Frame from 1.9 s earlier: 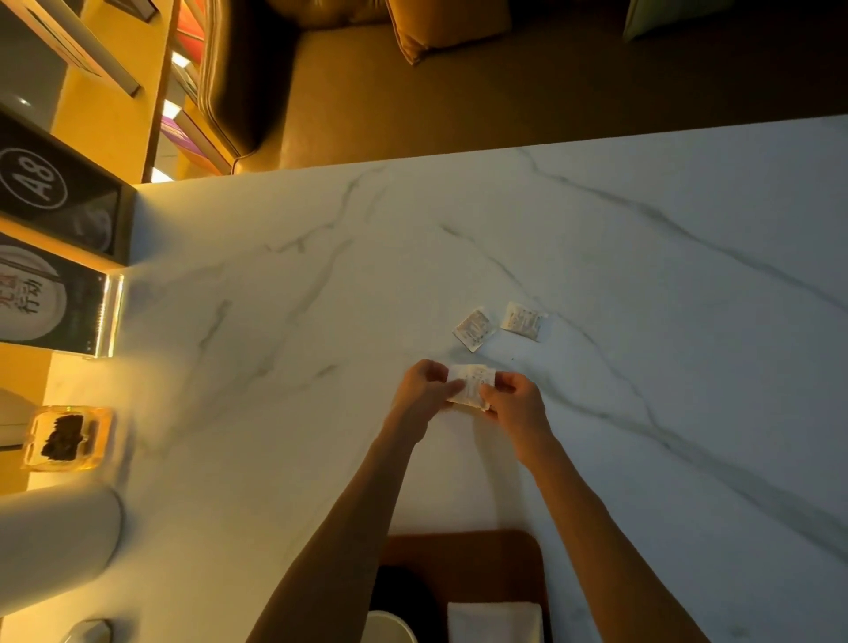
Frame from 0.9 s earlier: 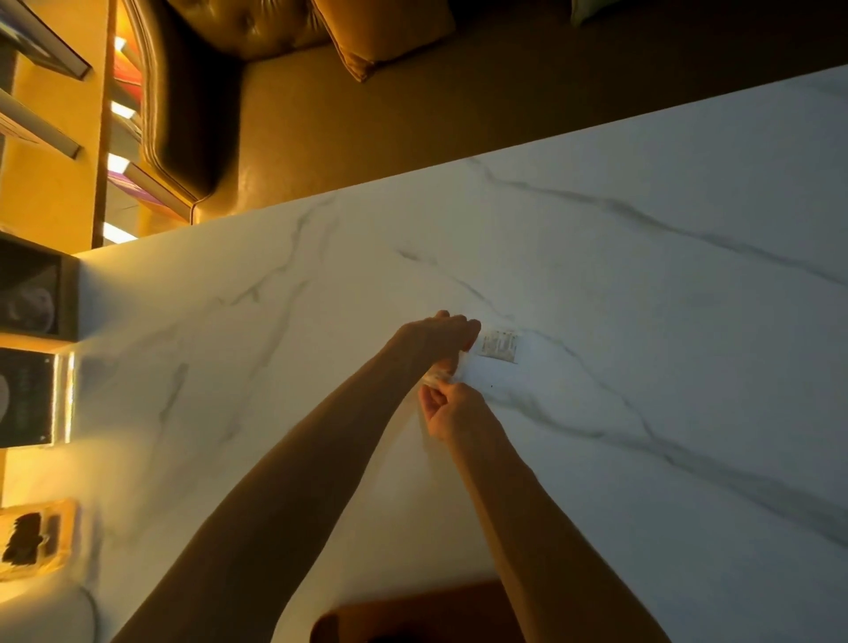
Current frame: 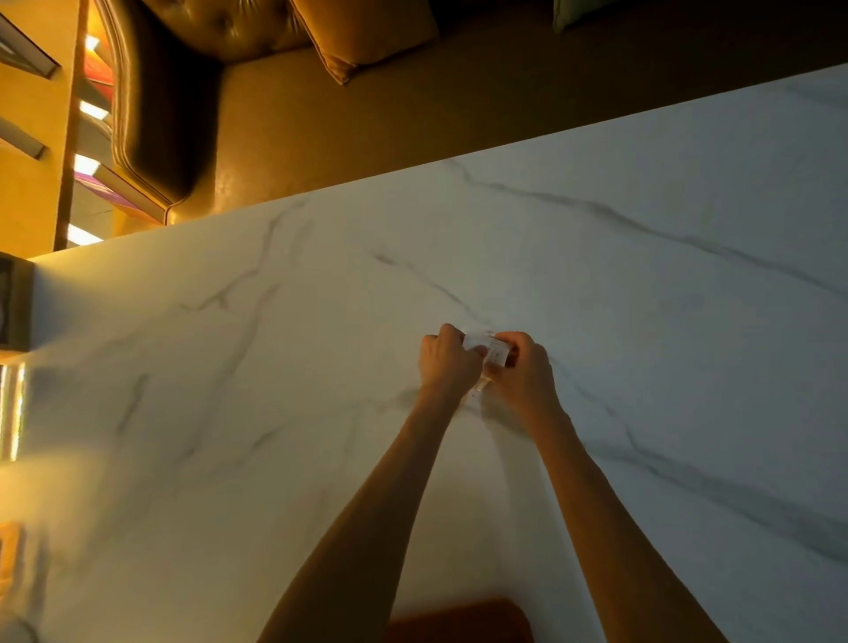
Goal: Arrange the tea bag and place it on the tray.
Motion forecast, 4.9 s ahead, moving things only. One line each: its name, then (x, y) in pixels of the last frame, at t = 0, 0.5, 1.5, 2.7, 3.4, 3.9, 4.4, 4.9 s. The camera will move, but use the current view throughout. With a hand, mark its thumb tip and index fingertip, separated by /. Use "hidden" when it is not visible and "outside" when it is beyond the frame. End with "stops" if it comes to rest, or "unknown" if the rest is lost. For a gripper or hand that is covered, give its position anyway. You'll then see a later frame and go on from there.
stack of white tea bags: (485, 355) (469, 329) (443, 347) (447, 343) (424, 538) outside outside (475, 638)
left hand: (477, 347)/(460, 341) (457, 335)/(456, 319) (435, 360)/(431, 332) (421, 363)/(433, 337) (393, 553)/(391, 533) outside outside outside/(439, 631)
right hand: (481, 348)/(494, 340) (470, 337)/(479, 303) (444, 364)/(448, 329) (450, 360)/(459, 329) (435, 575)/(435, 531) outside outside outside/(511, 618)

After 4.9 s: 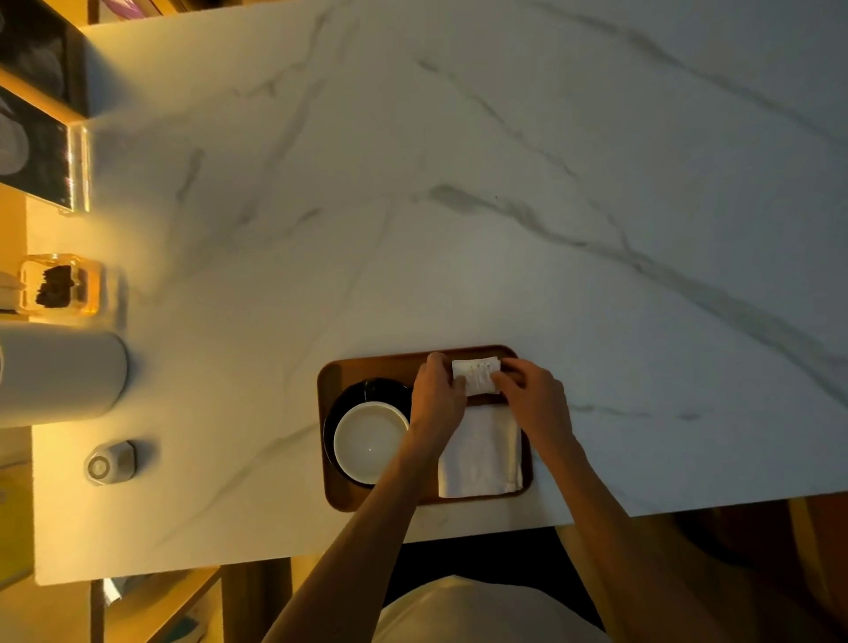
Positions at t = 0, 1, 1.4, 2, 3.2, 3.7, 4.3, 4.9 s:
stack of white tea bags: (476, 375) (483, 377) (477, 376) (477, 376) (476, 375) (447, 277) (446, 256) (448, 260)
brown tray with cup and napkin: (424, 428) (424, 428) (424, 428) (424, 428) (421, 432) (398, 335) (397, 309) (398, 314)
left hand: (459, 375)/(450, 362) (465, 398)/(478, 360) (480, 477)/(480, 450) (475, 515)/(467, 467) (318, 441)/(326, 435) (301, 351)/(302, 348) (302, 322)/(298, 317) (307, 332)/(315, 321)
right hand: (498, 371)/(506, 360) (490, 396)/(492, 375) (520, 449)/(531, 447) (522, 468)/(530, 473) (524, 416)/(519, 407) (497, 314)/(489, 309) (494, 295)/(483, 294) (492, 301)/(484, 302)

